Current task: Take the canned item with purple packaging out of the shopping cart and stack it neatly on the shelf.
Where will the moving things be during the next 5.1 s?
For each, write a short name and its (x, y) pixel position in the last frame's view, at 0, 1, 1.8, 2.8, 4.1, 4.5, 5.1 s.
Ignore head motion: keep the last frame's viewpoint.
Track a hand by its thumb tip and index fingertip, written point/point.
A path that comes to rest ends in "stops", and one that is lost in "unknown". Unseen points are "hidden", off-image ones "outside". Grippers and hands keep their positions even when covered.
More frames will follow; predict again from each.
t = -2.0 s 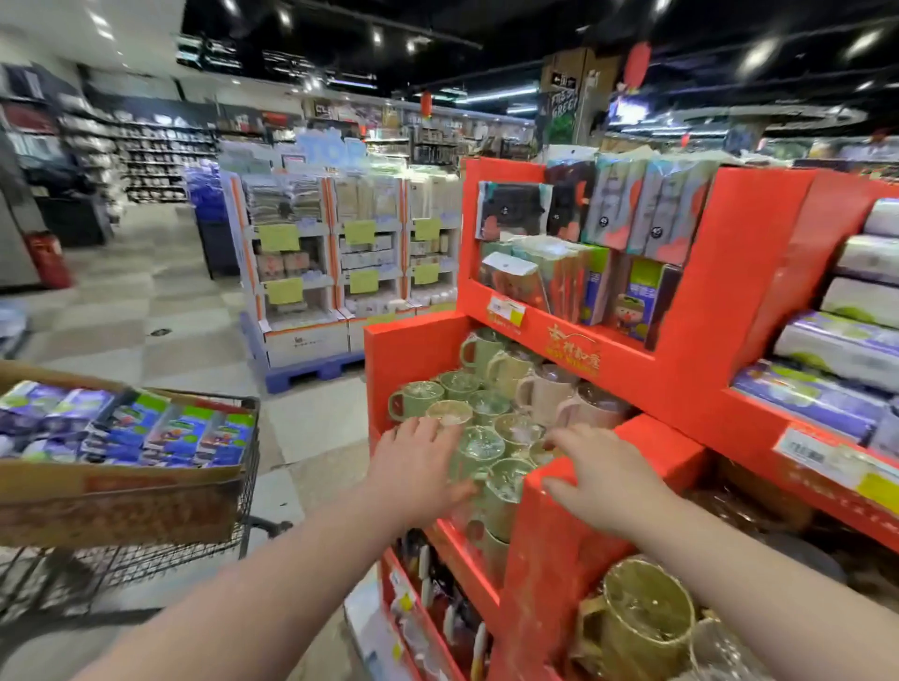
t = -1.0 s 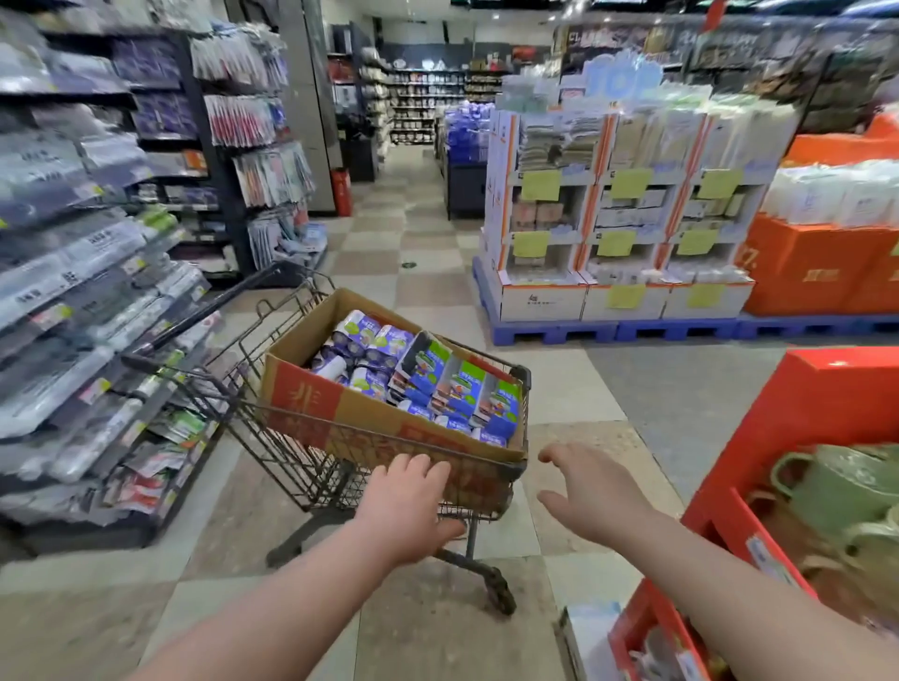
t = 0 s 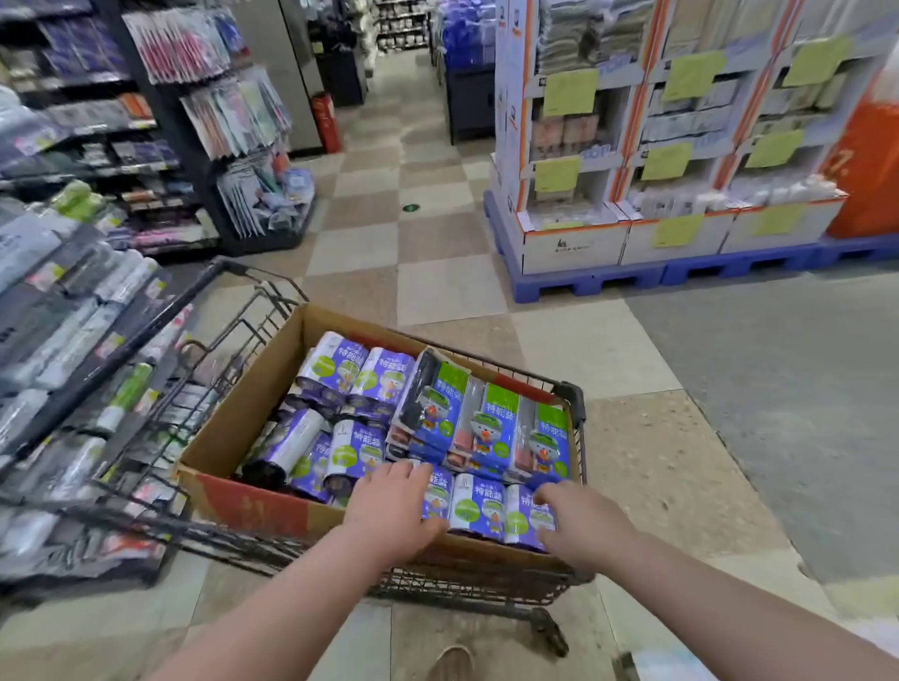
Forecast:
purple twin-roll pack: (434, 497) (429, 490) (437, 482) outside hidden hidden hidden
purple twin-roll pack: (478, 506) (473, 507) (495, 491) hidden hidden hidden hidden
left hand: (449, 511)/(429, 458) (439, 489)/(411, 487) (451, 469)/(430, 470) outside unknown
right hand: (537, 524)/(532, 494) (469, 508)/(501, 514) (483, 485)/(515, 494) unknown

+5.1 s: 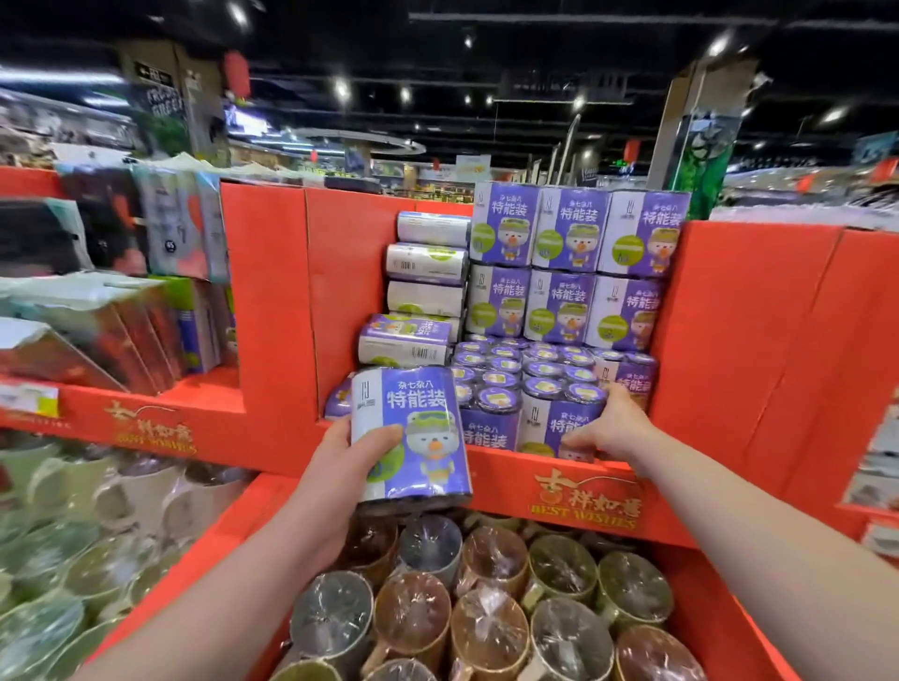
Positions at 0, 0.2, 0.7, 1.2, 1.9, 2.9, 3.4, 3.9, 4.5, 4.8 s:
purple twin-roll pack: (410, 435) (445, 426) (589, 382) (569, 420) (559, 432) stops
purple twin-roll pack: (562, 420) (559, 418) (564, 402) (571, 383) (571, 383) hidden hidden hidden hidden hidden
left hand: (397, 435)/(404, 419) (440, 426)/(432, 404) (528, 401)/(505, 343) (520, 437)/(501, 374) (525, 461)/(530, 390) unknown
right hand: (561, 442)/(595, 396) (555, 435)/(599, 372) (590, 364)/(612, 317) (565, 442)/(582, 374) (561, 447)/(589, 374) outside unknown

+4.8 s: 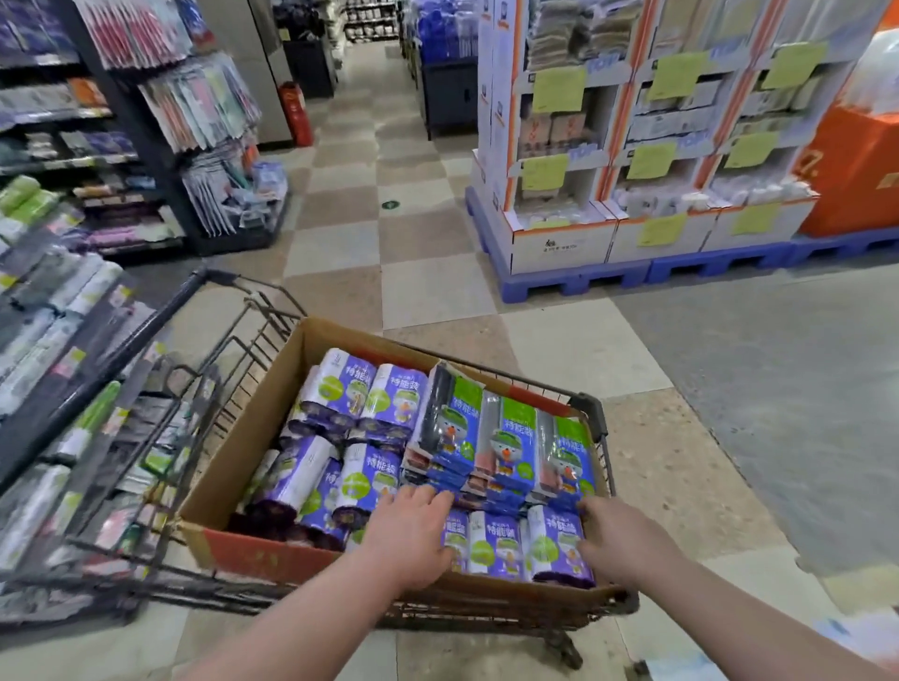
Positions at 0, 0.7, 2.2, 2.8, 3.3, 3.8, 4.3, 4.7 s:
purple twin-roll pack: (367, 482) (374, 476) (495, 502) outside hidden hidden hidden hidden
purple twin-roll pack: (556, 545) (552, 538) (598, 560) hidden hidden hidden hidden hidden
left hand: (453, 540)/(448, 484) (386, 484)/(353, 454) (504, 494)/(496, 475) outside unknown
right hand: (572, 534)/(570, 500) (557, 548)/(566, 542) (592, 542)/(619, 542) unknown

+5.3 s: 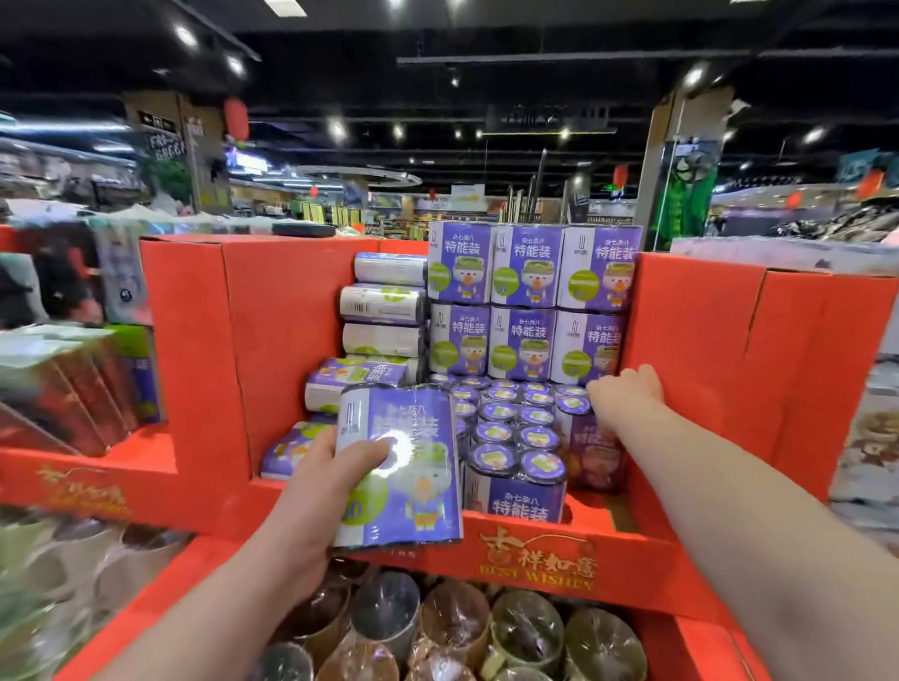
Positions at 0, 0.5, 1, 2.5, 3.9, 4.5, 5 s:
purple twin-roll pack: (398, 466) (493, 433) (606, 413) hidden hidden hidden hidden
purple twin-roll pack: (590, 437) (579, 458) (579, 458) hidden hidden hidden hidden
left hand: (390, 450)/(395, 429) (486, 414)/(470, 395) (537, 503)/(543, 431) outside unknown
right hand: (604, 401)/(594, 389) (486, 353)/(477, 344) (589, 406)/(590, 356) outside/(97, 669) unknown

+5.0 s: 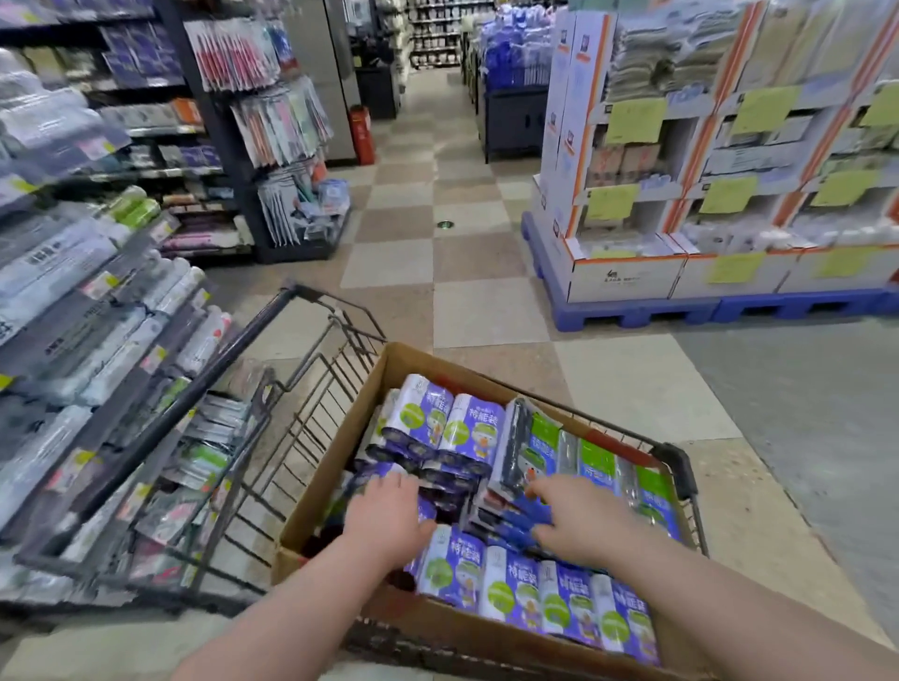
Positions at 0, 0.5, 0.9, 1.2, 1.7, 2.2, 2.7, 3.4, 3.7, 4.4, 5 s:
purple twin-roll pack: (360, 489) (378, 500) (409, 516) (451, 538) (527, 571) (576, 557) outside hidden hidden hidden hidden
purple twin-roll pack: (405, 520) (405, 520) (405, 520) (405, 520) (399, 532) (498, 518) (716, 636) hidden hidden hidden hidden
left hand: (435, 516)/(411, 480) (401, 498)/(376, 502) (420, 530)/(386, 513) (443, 545)/(446, 539) (417, 527)/(376, 519) (512, 521)/(500, 512) (745, 642)/(727, 615) unknown
right hand: (533, 516)/(530, 490) (512, 543)/(510, 526) (464, 540)/(464, 526) (442, 528)/(461, 525) (508, 551)/(532, 550) (561, 527)/(581, 531) outside unknown

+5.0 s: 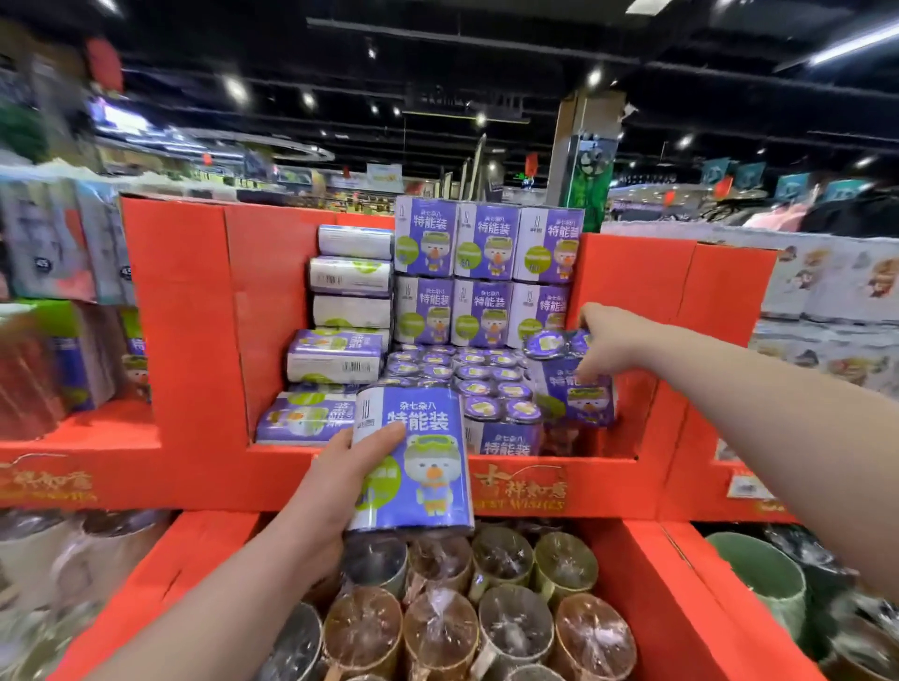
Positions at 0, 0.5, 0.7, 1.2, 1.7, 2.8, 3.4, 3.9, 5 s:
purple twin-roll pack: (572, 379) (563, 418) (561, 421) hidden hidden hidden hidden hidden hidden
purple twin-roll pack: (412, 458) (433, 438) (452, 436) (585, 407) (584, 406) (595, 410) hidden hidden hidden
left hand: (409, 433)/(418, 427) (429, 414)/(426, 409) (444, 408)/(447, 404) (549, 385)/(518, 347) (509, 437)/(504, 378) (494, 492)/(494, 425) outside unknown
right hand: (572, 379)/(582, 336) (576, 411)/(570, 377) (571, 417)/(562, 377) (574, 389)/(566, 351) (573, 402)/(569, 354) (570, 519)/(542, 446) outside unknown

